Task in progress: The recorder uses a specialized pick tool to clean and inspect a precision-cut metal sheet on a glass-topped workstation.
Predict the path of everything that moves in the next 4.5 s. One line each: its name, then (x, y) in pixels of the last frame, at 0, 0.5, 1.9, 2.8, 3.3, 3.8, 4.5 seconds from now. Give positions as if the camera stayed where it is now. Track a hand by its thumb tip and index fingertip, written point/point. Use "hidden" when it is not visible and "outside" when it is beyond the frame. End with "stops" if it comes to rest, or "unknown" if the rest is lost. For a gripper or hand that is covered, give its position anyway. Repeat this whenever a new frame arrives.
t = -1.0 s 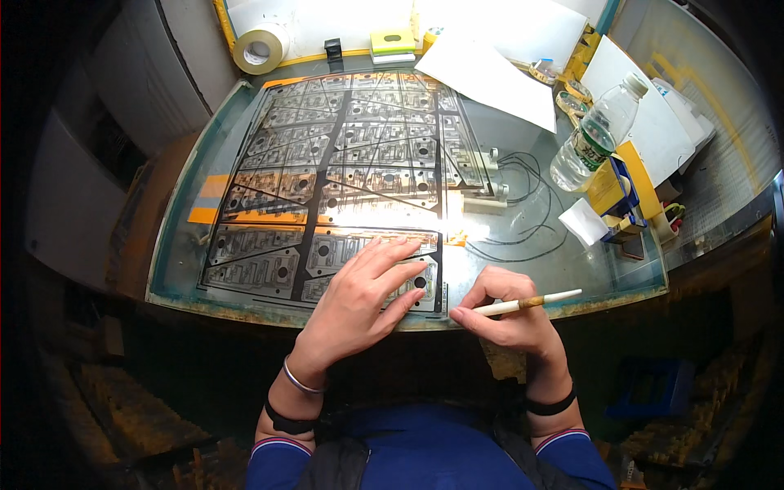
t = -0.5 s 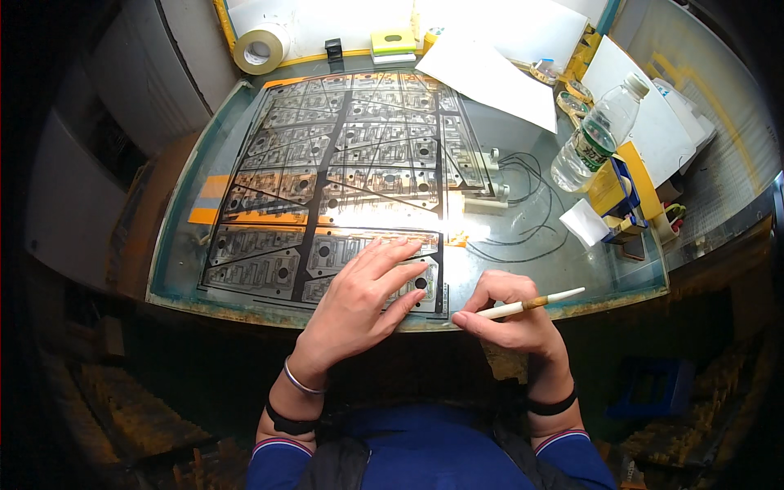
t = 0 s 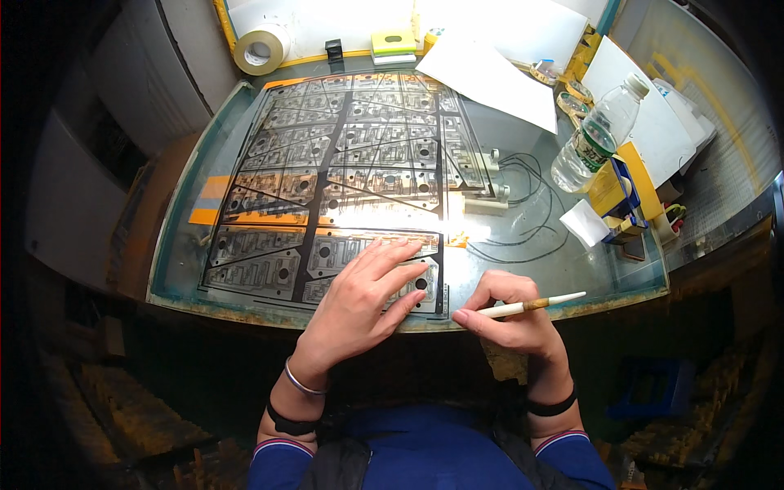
right hand: (456, 318)/(468, 316) (454, 317)/(469, 315) (454, 315)/(467, 312) (454, 310)/(465, 309) (455, 313)/(467, 309) (453, 312)/(457, 301) (459, 309)/(457, 298)

